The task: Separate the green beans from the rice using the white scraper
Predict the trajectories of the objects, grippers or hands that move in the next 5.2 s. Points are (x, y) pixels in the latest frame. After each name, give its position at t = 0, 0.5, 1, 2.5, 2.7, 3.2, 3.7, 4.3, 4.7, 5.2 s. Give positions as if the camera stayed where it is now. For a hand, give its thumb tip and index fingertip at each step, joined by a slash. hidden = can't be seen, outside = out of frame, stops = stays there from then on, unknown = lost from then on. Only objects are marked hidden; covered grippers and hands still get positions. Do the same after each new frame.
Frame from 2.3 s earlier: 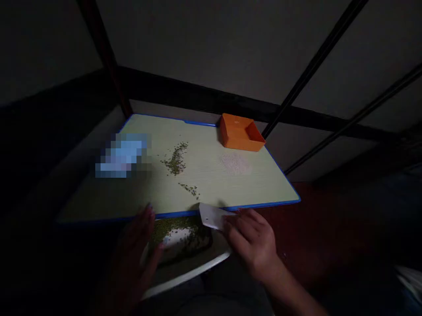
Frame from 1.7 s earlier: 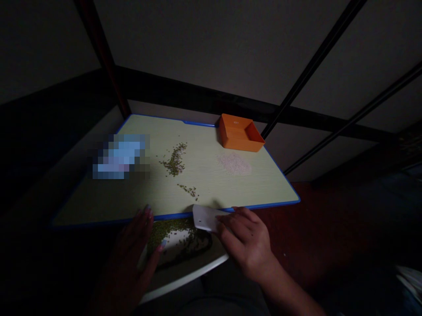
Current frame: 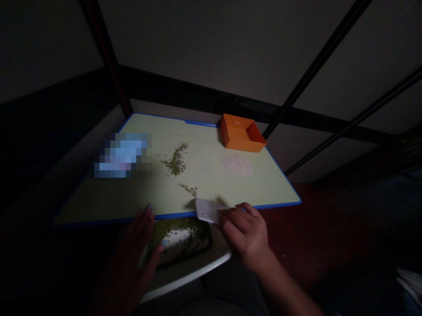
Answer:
white plastic scraper: (210, 211) (212, 218) (206, 213) (207, 195) (214, 193) (219, 193) (200, 220) (214, 197) (220, 183) (227, 178)
left hand: (158, 247)/(154, 220) (158, 246)/(154, 220) (156, 245)/(155, 219) (157, 244)/(155, 218) (156, 245)/(155, 219) (158, 245)/(156, 218) (159, 246)/(155, 218) (156, 246)/(154, 218) (153, 247)/(152, 218) (148, 251)/(147, 222)
right hand: (222, 223)/(217, 224) (227, 228)/(223, 230) (220, 215)/(216, 221) (208, 184)/(211, 188) (220, 184)/(223, 190) (229, 197)/(231, 202) (212, 235)/(204, 238) (219, 208)/(214, 208) (226, 192)/(220, 193) (233, 188)/(228, 186)

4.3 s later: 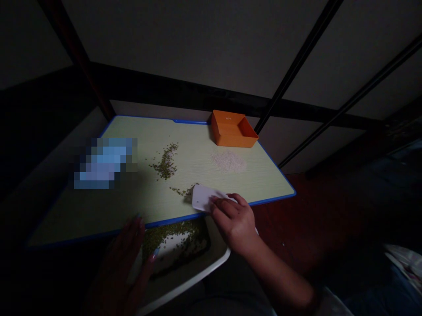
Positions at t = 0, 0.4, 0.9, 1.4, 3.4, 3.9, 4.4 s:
white plastic scraper: (207, 199) (214, 184) (221, 178) (209, 165) hidden hidden (162, 162)
pile of green beans: (165, 164) (165, 164) (165, 164) (165, 164) (165, 164) (163, 171) (162, 178)
left hand: (149, 257)/(144, 228) (147, 258)/(142, 228) (142, 262)/(138, 232) (146, 258)/(140, 229) unknown
right hand: (213, 210)/(208, 210) (220, 192)/(214, 193) (227, 187)/(222, 185) (213, 169)/(214, 172) unknown

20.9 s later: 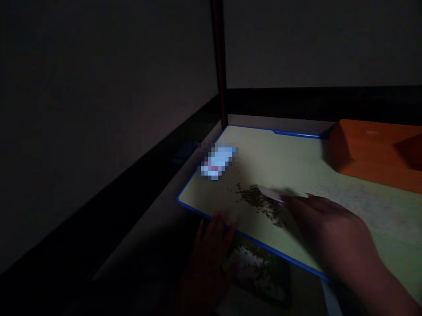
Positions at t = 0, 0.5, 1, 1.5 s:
white plastic scraper: (273, 194) (283, 191) stops
left hand: (232, 262)/(231, 228) (235, 253)/(232, 221) (236, 253)/(232, 220) (232, 253)/(232, 222)
right hand: (300, 209)/(280, 201) (301, 200)/(290, 197) (297, 200)/(288, 197) (296, 200)/(291, 195)

